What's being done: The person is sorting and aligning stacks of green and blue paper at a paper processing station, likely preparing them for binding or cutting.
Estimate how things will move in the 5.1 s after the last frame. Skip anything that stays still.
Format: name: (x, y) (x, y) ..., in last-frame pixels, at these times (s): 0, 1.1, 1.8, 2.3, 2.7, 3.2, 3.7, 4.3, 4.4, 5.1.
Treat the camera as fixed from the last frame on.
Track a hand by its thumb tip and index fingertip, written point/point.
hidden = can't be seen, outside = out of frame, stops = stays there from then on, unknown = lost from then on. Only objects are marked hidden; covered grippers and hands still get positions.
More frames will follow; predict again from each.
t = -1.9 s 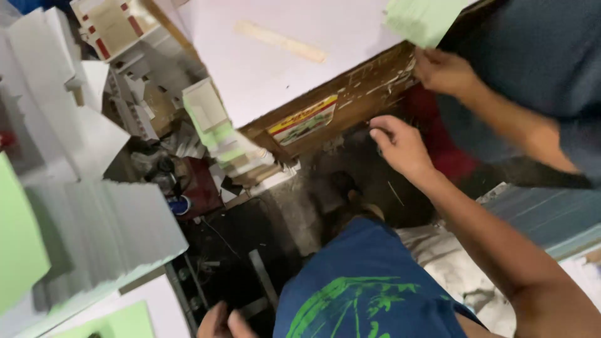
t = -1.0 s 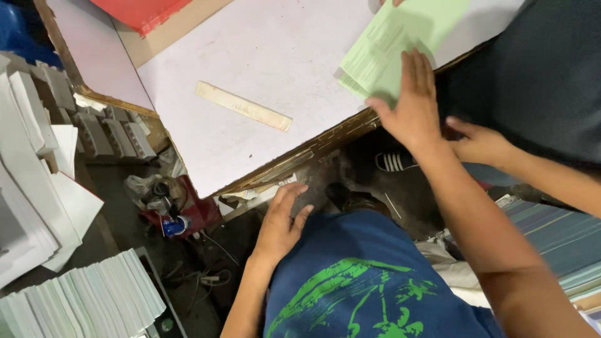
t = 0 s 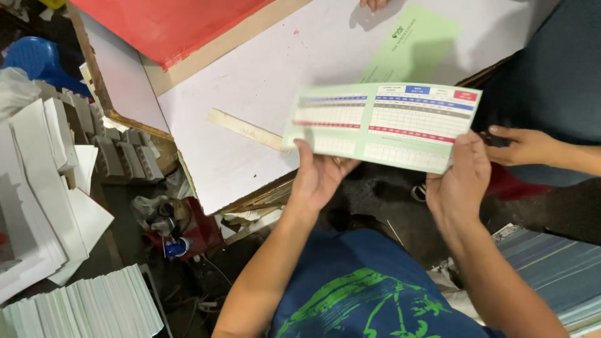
green folding golf scorecard: (377, 124) (363, 144) (321, 140) (295, 119) (274, 139) (302, 141) (304, 145) (320, 151) (315, 152) (311, 169)
left hand: (300, 137)/(337, 125) (336, 175)/(314, 118) (234, 155)/(265, 140) (165, 220)/(220, 155) (246, 184)/(241, 173) (259, 190)/(222, 164) (274, 183)/(224, 156) (277, 204)/(256, 184) (271, 202)/(251, 185) (265, 210)/(250, 201)
right hand: (466, 134)/(458, 126) (377, 142)/(374, 125) (370, 141)/(365, 121) (343, 131)/(337, 108) (312, 152)/(306, 127) (310, 152)/(303, 132) (333, 130)/(304, 129) (337, 170)/(330, 96) (331, 187)/(317, 115) (296, 182)/(294, 165)

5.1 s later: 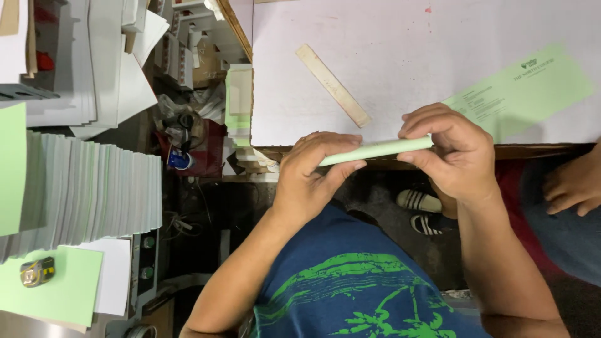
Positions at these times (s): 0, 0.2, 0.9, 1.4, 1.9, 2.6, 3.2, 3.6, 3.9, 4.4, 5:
green folding golf scorecard: (377, 149) (365, 146) (355, 112) (365, 110) (382, 96) (421, 102) (451, 90) (452, 85) (454, 85) (469, 77) (461, 84)
left hand: (361, 164)/(354, 149) (353, 156)/(346, 146) (318, 123)/(320, 112) (323, 120)/(328, 115) (341, 100)/(342, 104) (383, 103)/(386, 106) (411, 111)/(403, 113) (424, 121)/(423, 97) (409, 106)/(409, 106) (408, 99)/(412, 101) (405, 101)/(408, 108)
right hand: (398, 154)/(412, 137) (392, 145)/(399, 136) (391, 123)/(391, 115) (406, 117)/(403, 120) (418, 100)/(415, 105) (451, 103)/(452, 109) (484, 93)/(480, 98) (510, 90)/(478, 91) (470, 98)/(473, 88) (493, 69)/(530, 43) (511, 65)/(523, 60)

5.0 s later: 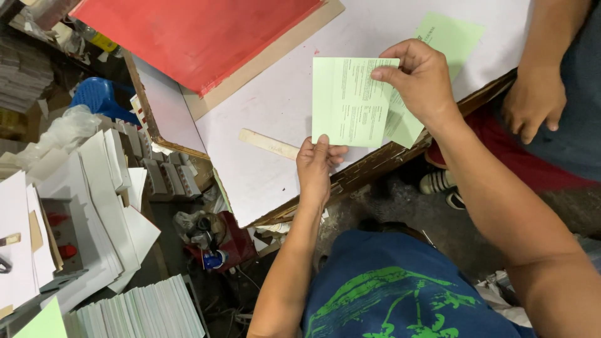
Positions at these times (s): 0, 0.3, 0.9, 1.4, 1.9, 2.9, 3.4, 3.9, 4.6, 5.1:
green folding golf scorecard: (353, 101) (351, 103) (351, 114) (335, 115) (340, 117) (362, 120) (395, 161) (408, 83) (407, 68) (407, 89)
left hand: (323, 136)/(331, 138) (323, 138)/(329, 140) (325, 141)/(322, 129) (321, 147)/(321, 144) (315, 147)/(321, 143) (335, 156)/(333, 156) (352, 177)/(344, 175) (321, 141)/(314, 136) (304, 248)/(302, 241) (310, 247)/(309, 240)
right hand: (375, 70)/(381, 62) (375, 75)/(380, 66) (371, 86)/(375, 78) (364, 149)/(361, 146) (371, 146)/(368, 144) (386, 132)/(379, 118) (443, 123)/(396, 124) (492, 60)/(484, 54) (485, 65)/(468, 65) (449, 80)/(429, 72)

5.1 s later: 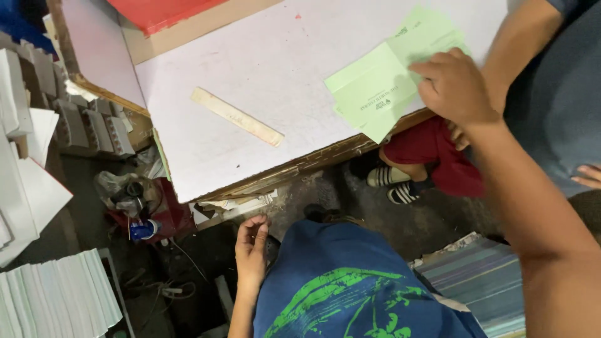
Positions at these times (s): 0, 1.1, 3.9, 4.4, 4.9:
green folding golf scorecard: (394, 80) hidden (330, 235) (330, 235) hidden
left hand: (264, 228)/(263, 220) (220, 318)/(213, 307) unknown
right hand: (429, 80)/(412, 68) (268, 264)/(257, 263) outside outside outside

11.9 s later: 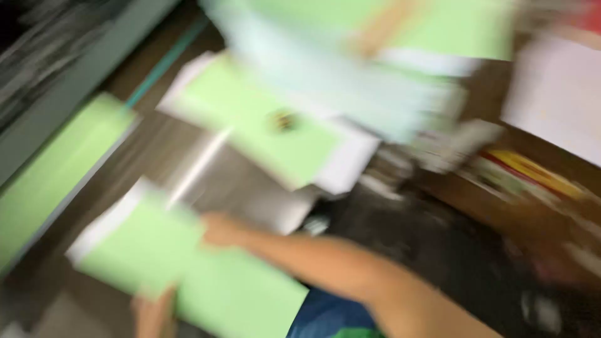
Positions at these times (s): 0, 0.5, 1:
long stack of green and blue paper: (188, 270) (164, 285) outside
right hand: (226, 210)/(223, 203) (134, 273)/(135, 264) (51, 310)/(7, 274)

